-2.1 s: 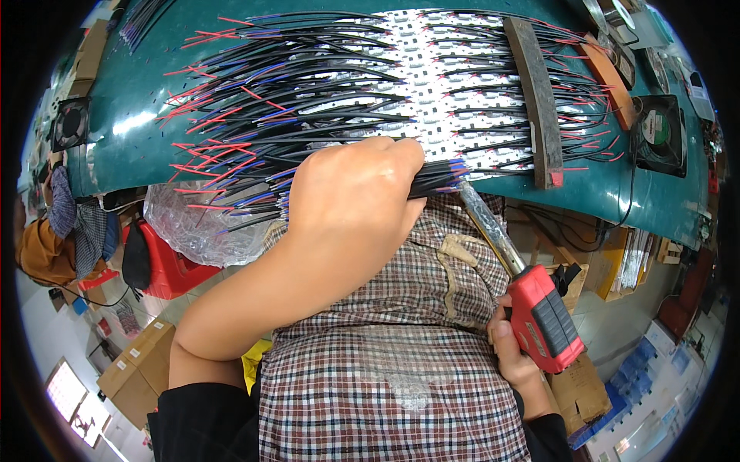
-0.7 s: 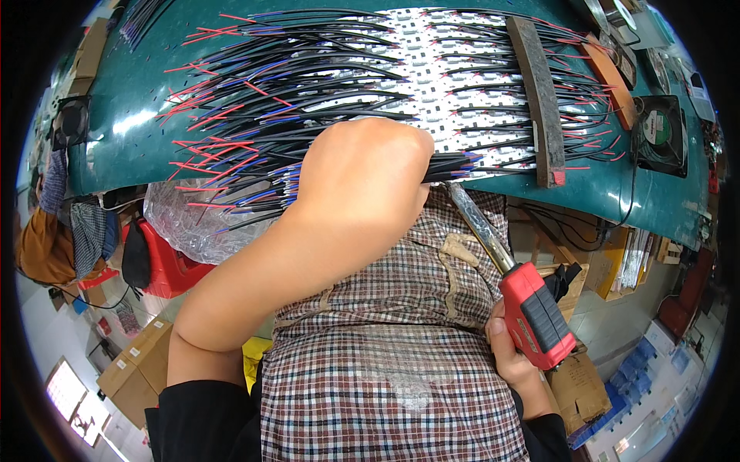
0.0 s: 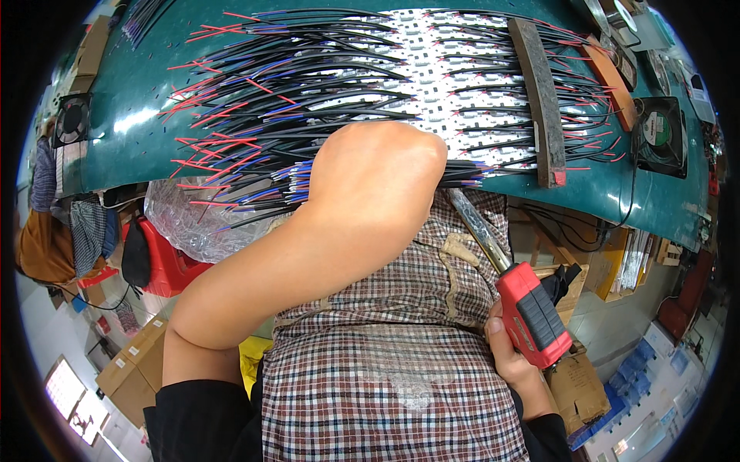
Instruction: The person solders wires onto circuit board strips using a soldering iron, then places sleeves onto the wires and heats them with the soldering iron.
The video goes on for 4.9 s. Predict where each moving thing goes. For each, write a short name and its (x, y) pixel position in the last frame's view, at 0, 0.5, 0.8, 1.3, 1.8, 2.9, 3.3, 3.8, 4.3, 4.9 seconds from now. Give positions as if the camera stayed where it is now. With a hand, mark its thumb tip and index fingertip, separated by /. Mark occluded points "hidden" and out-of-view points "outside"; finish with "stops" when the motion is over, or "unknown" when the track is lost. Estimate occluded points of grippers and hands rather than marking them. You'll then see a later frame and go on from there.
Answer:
red soldering gun: (521, 292) (568, 292) (628, 265) (605, 89) (622, 109) (641, 165) (619, 146) (616, 144) (595, 138) (592, 133)
bundle of black wires with blue tips: (387, 176) (389, 174) (355, 150) (426, 241) (411, 236) (414, 232) (413, 232) (417, 177) (392, 180) (402, 167)
dark gray metal bar: (541, 99) (541, 99) (541, 99) (541, 97) (573, 103) (602, 142) (593, 129) (588, 119) (576, 108) (576, 111)
left hand: (416, 184)/(407, 171) (414, 186)/(407, 172) (394, 149)/(392, 119) (450, 246)/(471, 218) (433, 230)/(477, 180) (441, 237)/(448, 150) (439, 230)/(443, 151) (452, 166)/(460, 124) (447, 171)/(422, 110) (444, 175)/(431, 84)
right hand: (484, 323)/(489, 314) (516, 315)/(515, 309) (593, 281)/(608, 261) (562, 134)/(618, 109) (559, 120)/(612, 113) (576, 157)/(626, 161) (565, 149)/(621, 150) (571, 153)/(615, 149) (559, 151)/(604, 144) (544, 147)/(606, 137)

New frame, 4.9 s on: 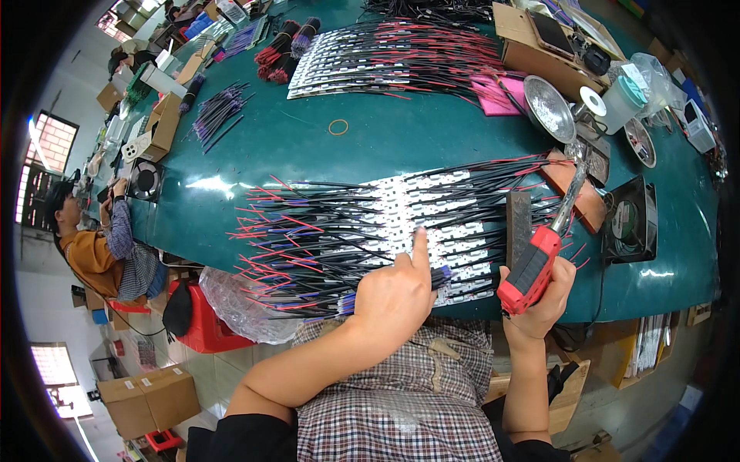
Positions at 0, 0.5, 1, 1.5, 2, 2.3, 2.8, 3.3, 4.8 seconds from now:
bundle of black wires with blue tips: (394, 291) (403, 279) (396, 281) (370, 291) (387, 242) (390, 245) (393, 238) (391, 232) (352, 229)
dark gray metal bar: (518, 240) (518, 243) (520, 242) (515, 239) (514, 238) (514, 238) (515, 237) (514, 235) (504, 232)
left hand: (426, 296)/(416, 233) (434, 288)/(430, 238) (430, 283)/(399, 224) (410, 294)/(390, 272) (413, 238)/(411, 217) (417, 243)/(420, 204) (426, 231)/(397, 200) (423, 227)/(392, 186) (377, 221)/(367, 199)

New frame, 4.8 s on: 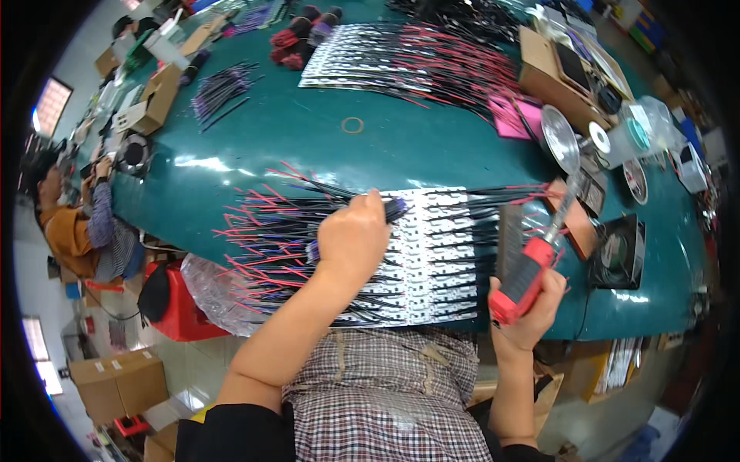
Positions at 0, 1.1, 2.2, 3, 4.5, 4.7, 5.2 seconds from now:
red soldering gun: (532, 262) (509, 241) (536, 285) (500, 289) (479, 277) (479, 276) (488, 282)
bundle of black wires with blue tips: (357, 229) (236, 248) (378, 197) (368, 192) stops
dark gray metal bar: (509, 252) (496, 236) (499, 246) stops
left hand: (384, 223)/(377, 201) (274, 241)/(258, 207) (413, 198)/(401, 191) (398, 197)/(387, 185) (401, 200)/(383, 192) stops
right hand: (499, 282)/(540, 270) (494, 272)/(521, 252) (488, 323)/(507, 295) (459, 327)/(473, 295) (443, 314)/(447, 305) (444, 312)/(449, 306) (450, 318)/(456, 306)

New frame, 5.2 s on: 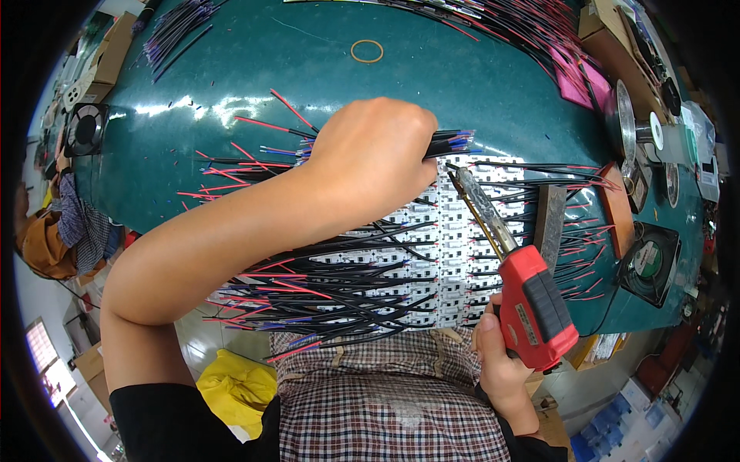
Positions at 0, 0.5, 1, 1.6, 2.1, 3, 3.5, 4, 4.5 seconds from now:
red soldering gun: (527, 278) (518, 277) (543, 289) (551, 296) (526, 294) (518, 285) (526, 295) (518, 294) (537, 302)
bundle of black wires with blue tips: (385, 148) (388, 149) (389, 150) (401, 94) (381, 164) (389, 165) stops
left hand: (424, 159)/(402, 145) (428, 165)/(407, 150) (423, 164)/(404, 149) (455, 109)/(435, 88) (428, 179)/(406, 161) (427, 182)/(410, 167) (425, 179)/(409, 164) (430, 180)/(413, 164) (430, 178)/(418, 161)
right hand: (479, 316)/(487, 302) (475, 315)/(479, 308) (489, 323)/(498, 312) (496, 329)/(508, 309) (475, 331)/(484, 316) (474, 320)/(479, 316) (478, 330)/(486, 317) (469, 330)/(474, 319) (485, 333)/(495, 316)

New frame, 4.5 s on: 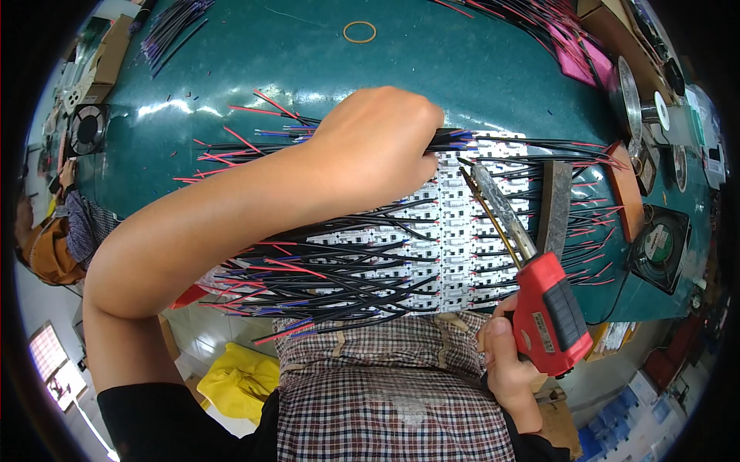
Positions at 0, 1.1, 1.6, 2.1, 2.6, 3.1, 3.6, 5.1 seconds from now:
red soldering gun: (545, 286) (535, 290) (524, 269) (523, 268) (535, 280) (550, 292) (531, 296) (521, 287)
bundle of black wires with blue tips: (383, 140) (371, 145) (374, 141) (384, 137) (385, 136) (381, 135) (383, 162) (384, 161)
left hand: (427, 155)/(414, 139) (426, 158)/(404, 138) (421, 151)/(408, 132) (419, 155)/(407, 139) (421, 151)/(409, 138) (430, 146)/(417, 124) (422, 174)/(408, 157) (422, 175)/(405, 160)
right hand: (490, 320)/(501, 301) (479, 327)/(490, 301) (474, 306)/(480, 300) (474, 304)/(481, 300) (482, 311)/(488, 309) (495, 321)/(501, 315) (476, 330)/(486, 309) (472, 323)/(480, 309)

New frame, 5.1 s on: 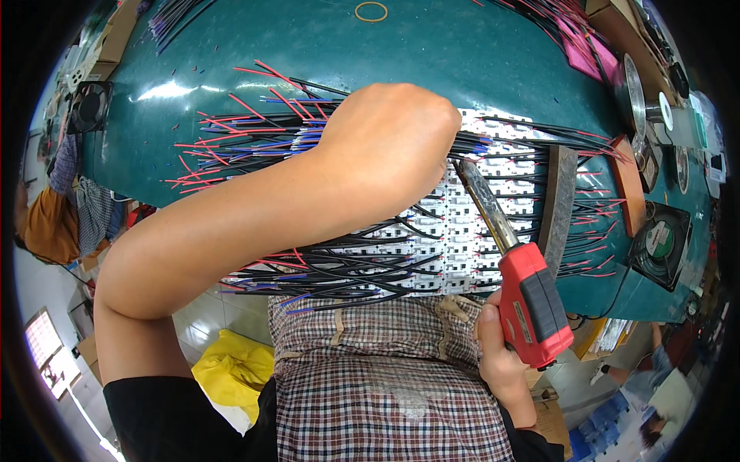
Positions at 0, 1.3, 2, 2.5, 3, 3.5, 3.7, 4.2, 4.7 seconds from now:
red soldering gun: (526, 276) (522, 282) (547, 294) (541, 309) (527, 306) (516, 294) stops
bundle of black wires with blue tips: (392, 140) (393, 139) (384, 131) (384, 163) (383, 164) (385, 167) (388, 168) stops
left hand: (430, 156)/(414, 140) (428, 158)/(416, 141) (447, 145)/(425, 127) (437, 169)/(433, 144) (430, 181)/(413, 161) (425, 182)/(416, 162) (427, 183)/(416, 167) (426, 180)/(415, 167) (427, 177)/(417, 166)
right hand: (475, 312)/(483, 298) (471, 316)/(479, 303) (493, 320)/(503, 304) (487, 334)/(498, 314) (471, 334)/(480, 323) (468, 324)/(478, 308) (466, 325)/(478, 308) (470, 329)/(479, 319) (467, 330)/(476, 318)

